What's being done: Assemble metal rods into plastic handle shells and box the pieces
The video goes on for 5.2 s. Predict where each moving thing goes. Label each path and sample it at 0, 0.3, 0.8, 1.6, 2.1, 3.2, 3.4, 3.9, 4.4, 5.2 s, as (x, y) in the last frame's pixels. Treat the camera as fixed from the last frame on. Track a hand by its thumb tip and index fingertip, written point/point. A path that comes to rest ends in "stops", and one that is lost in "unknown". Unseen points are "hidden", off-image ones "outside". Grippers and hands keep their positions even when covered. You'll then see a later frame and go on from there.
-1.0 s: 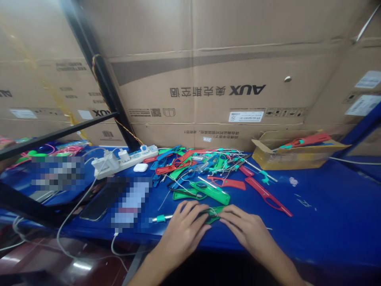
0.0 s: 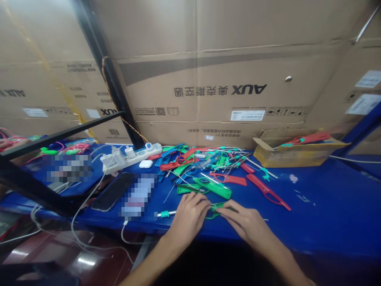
metal rod with teal collar: (173, 213) (174, 213) (170, 215) (173, 215) (173, 216) (169, 217) (168, 218) (170, 219) (172, 218) (167, 219)
left hand: (209, 206)/(213, 206) (211, 206)/(212, 207) (212, 207)/(209, 209) (210, 206)/(211, 211) (210, 208)/(212, 209) (208, 214)/(207, 212) (208, 211)/(205, 212) (212, 207)/(208, 209) (209, 206)/(208, 210) (208, 213)/(208, 213)
right hand: (225, 216)/(215, 212) (225, 215)/(214, 211) (221, 217)/(215, 210) (222, 215)/(215, 210) (218, 218)/(215, 210) stops

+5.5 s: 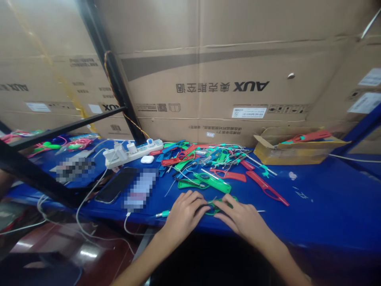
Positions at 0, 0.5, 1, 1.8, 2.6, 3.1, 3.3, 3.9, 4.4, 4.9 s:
green plastic handle shell: (215, 206) (215, 206) (216, 206) (218, 204) (223, 199) stops
metal rod with teal collar: (169, 213) (169, 213) (169, 214) (181, 207) (188, 198) stops
teal plastic trigger: (266, 173) (266, 173) (266, 173) (266, 173) (266, 173) (266, 173) (266, 173) (266, 173) (264, 170) (256, 171)
left hand: (208, 206)/(208, 206) (203, 201)/(204, 204) (208, 208)/(210, 201) (199, 204)/(199, 205) (186, 184)/(193, 182) (207, 145)/(205, 148) (201, 152)/(199, 154) (195, 150)/(193, 153) (200, 155)/(198, 159) (211, 165)/(207, 169)
right hand: (216, 215)/(213, 203) (217, 216)/(215, 204) (217, 215)/(214, 204) (219, 214)/(218, 197) (225, 212)/(230, 208) (226, 161)/(225, 162) (230, 163)/(227, 163) (257, 157)/(256, 162) (260, 172)/(270, 176) (253, 166)/(258, 172)

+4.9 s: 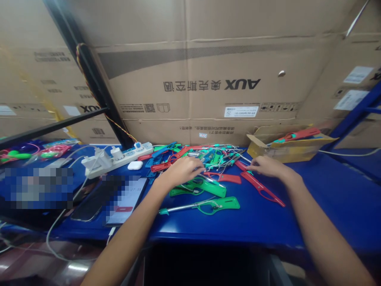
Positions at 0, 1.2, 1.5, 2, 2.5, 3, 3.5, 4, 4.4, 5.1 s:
metal rod with teal collar: (180, 207) (180, 207) (180, 207) (163, 212) (162, 219) (168, 211) (169, 209) (170, 208) (170, 208) (189, 201)
teal plastic trigger: (251, 172) (216, 175) (208, 185) (207, 207) (211, 208) (213, 206) stops
left hand: (205, 169)/(201, 173) (214, 177)/(214, 177) (207, 185)/(204, 186) (201, 203)/(199, 208) (206, 207)/(201, 209) (210, 206)/(203, 206) (210, 205)/(205, 203) (210, 202)/(205, 201) (211, 199)/(206, 200) (197, 202)/(199, 195)
right hand: (247, 167)/(253, 172) (217, 177)/(217, 179) (222, 191)/(234, 193) (217, 205)/(232, 205) (222, 206)/(232, 207) (223, 206)/(232, 206) (223, 207)/(234, 207) (223, 206)/(234, 206) (222, 206)/(234, 206) (218, 208)/(212, 206)

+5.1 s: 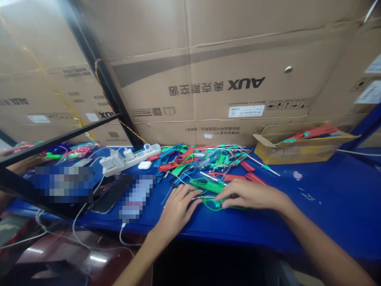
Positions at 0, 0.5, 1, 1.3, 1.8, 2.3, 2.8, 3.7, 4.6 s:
metal rod with teal collar: (193, 199) (191, 202) (191, 202) (192, 203) (192, 203) (192, 204) (189, 206) (187, 204) (187, 198)
left hand: (201, 201)/(203, 194) (200, 202)/(205, 201) (198, 202)/(201, 202) (197, 201)/(201, 202) (197, 202)/(201, 201) (197, 202)/(201, 202) (190, 207)/(208, 199) (192, 205)/(206, 199) (201, 201)/(209, 194)

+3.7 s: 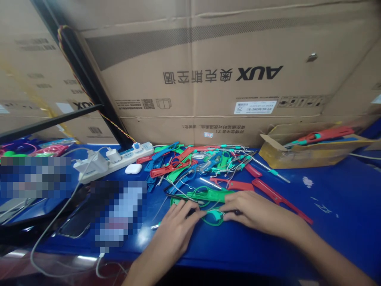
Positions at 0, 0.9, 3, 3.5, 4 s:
green plastic handle shell: (223, 216) (234, 220) stops
teal plastic trigger: (217, 214) (223, 218) stops
left hand: (192, 220)/(208, 213) (202, 217)/(212, 207) (226, 173)/(219, 165) (212, 164)/(212, 163) (203, 161)/(210, 158)
right hand: (223, 219)/(220, 221) (238, 174)/(235, 177) unknown

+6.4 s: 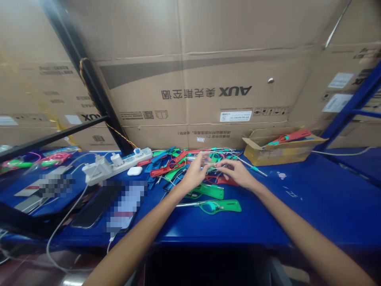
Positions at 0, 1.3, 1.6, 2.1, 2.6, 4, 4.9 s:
green plastic handle shell: (221, 207) (221, 207) (221, 207) (221, 207) (221, 207) (218, 208) (215, 214)
metal rod with teal collar: (186, 205) (186, 205) (186, 205) (186, 205) (186, 205) (173, 204) (161, 215)
teal plastic trigger: (212, 206) (212, 206) (212, 206) (212, 206) (212, 206) (211, 208) (206, 214)
small white igniter with wire: (214, 164) (218, 165) (219, 165) (220, 164) (229, 168) (227, 215) (225, 226)
left hand: (210, 164)/(212, 154) (215, 169)/(219, 165) (215, 167)/(219, 163) (215, 166)/(222, 160) (221, 170)/(227, 157) (213, 201)/(211, 204) (203, 203)/(206, 209)
right hand: (217, 168)/(217, 169) (220, 165)/(218, 168) (220, 163)/(219, 167) (222, 164)/(217, 159) (223, 169)/(217, 170) (228, 220)/(225, 214) (229, 227)/(221, 218)

